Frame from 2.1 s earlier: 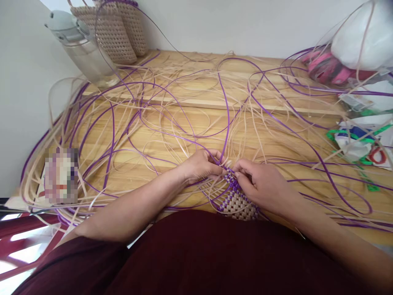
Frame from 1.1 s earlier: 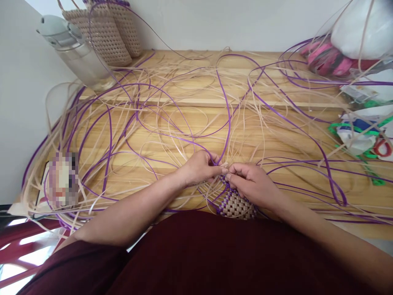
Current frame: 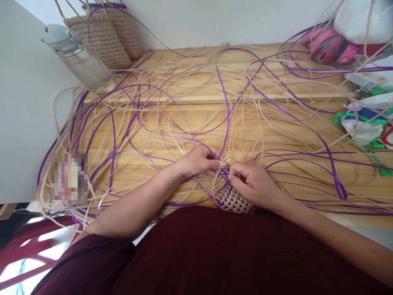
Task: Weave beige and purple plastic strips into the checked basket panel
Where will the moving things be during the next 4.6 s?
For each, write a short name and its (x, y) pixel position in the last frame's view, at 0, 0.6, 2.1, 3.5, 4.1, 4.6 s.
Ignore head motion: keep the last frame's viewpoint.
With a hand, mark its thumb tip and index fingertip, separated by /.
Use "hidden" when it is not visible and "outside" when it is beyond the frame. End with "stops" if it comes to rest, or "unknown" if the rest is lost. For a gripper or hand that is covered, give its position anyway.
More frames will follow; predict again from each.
right hand: (230, 176)/(235, 183) (230, 177)/(235, 182) (230, 175)/(237, 183) (243, 166)/(236, 165) (231, 162)/(235, 167) (229, 161)/(233, 167)

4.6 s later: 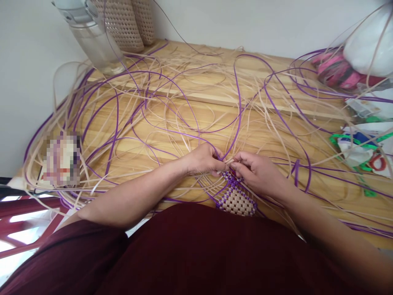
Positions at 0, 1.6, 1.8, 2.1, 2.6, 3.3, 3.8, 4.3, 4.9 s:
purple plastic strip: hidden hidden hidden hidden hidden hidden hidden (226, 151) (201, 140)

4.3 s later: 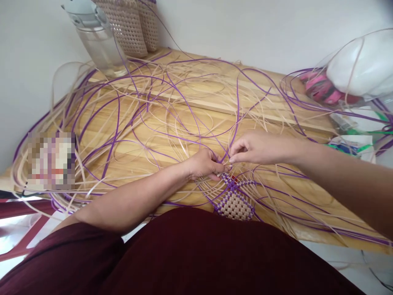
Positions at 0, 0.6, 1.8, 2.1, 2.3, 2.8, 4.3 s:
beige and purple checked woven panel: (234, 202) (235, 198) (234, 200) (233, 200) (230, 202) (225, 199) (231, 207)
purple plastic strip: (225, 156) (202, 144) hidden hidden hidden hidden hidden
left hand: (231, 173)/(228, 170) (230, 173)/(227, 168) (226, 167)/(225, 167) (224, 168)/(226, 167) (223, 168)/(225, 167) (228, 167)/(225, 166) (226, 167)/(216, 173)
right hand: (230, 161)/(233, 162) (219, 155)/(216, 160) unknown

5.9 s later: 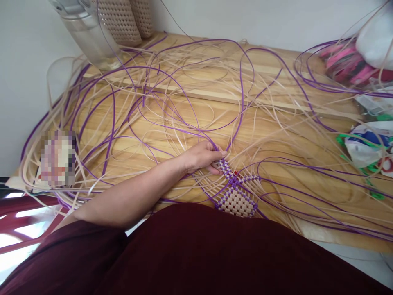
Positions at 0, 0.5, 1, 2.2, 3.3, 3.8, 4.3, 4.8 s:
beige plastic strip: (252, 143) (232, 152) hidden hidden hidden hidden hidden hidden
left hand: (229, 155)/(224, 162) (224, 163)/(228, 162) (226, 162)/(229, 158) (233, 162)/(225, 156) (232, 165)/(225, 156) (235, 167)/(223, 156) (229, 166)/(223, 157) (230, 168)/(225, 157)

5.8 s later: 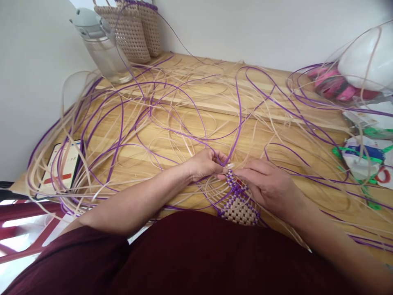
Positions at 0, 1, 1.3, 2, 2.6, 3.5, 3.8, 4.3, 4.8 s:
beige and purple checked woven panel: (238, 206) (239, 206) (239, 207) (235, 207) (236, 209) (229, 205) (237, 210) stops
left hand: (232, 175)/(229, 164) (231, 176)/(229, 162) (235, 176)/(230, 168) (234, 171)/(225, 176) stops
right hand: (244, 176)/(234, 177) (241, 164)/(239, 166) (238, 176)/(240, 182) (229, 179)/(232, 192) (228, 184)/(238, 196) (215, 212)/(218, 210) (242, 185)/(231, 177) (232, 176)/(237, 181) (232, 168)/(238, 174)

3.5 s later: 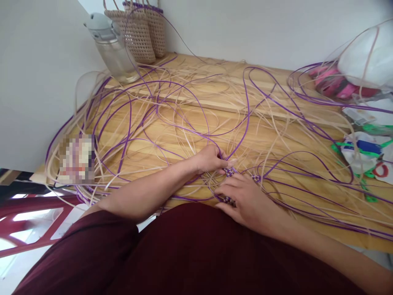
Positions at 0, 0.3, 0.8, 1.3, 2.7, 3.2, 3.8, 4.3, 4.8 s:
beige and purple checked woven panel: (232, 195) (240, 199) (241, 197) (241, 197) (240, 198) (240, 199) (243, 198) (243, 194) (244, 194)
purple plastic strip: hidden hidden hidden hidden (240, 156) (234, 153) (229, 150) (202, 123) (202, 136)
right hand: (220, 201)/(223, 199) (245, 175)/(235, 168) (235, 169)/(240, 174) (235, 162)/(241, 168) (235, 160)/(237, 165) unknown

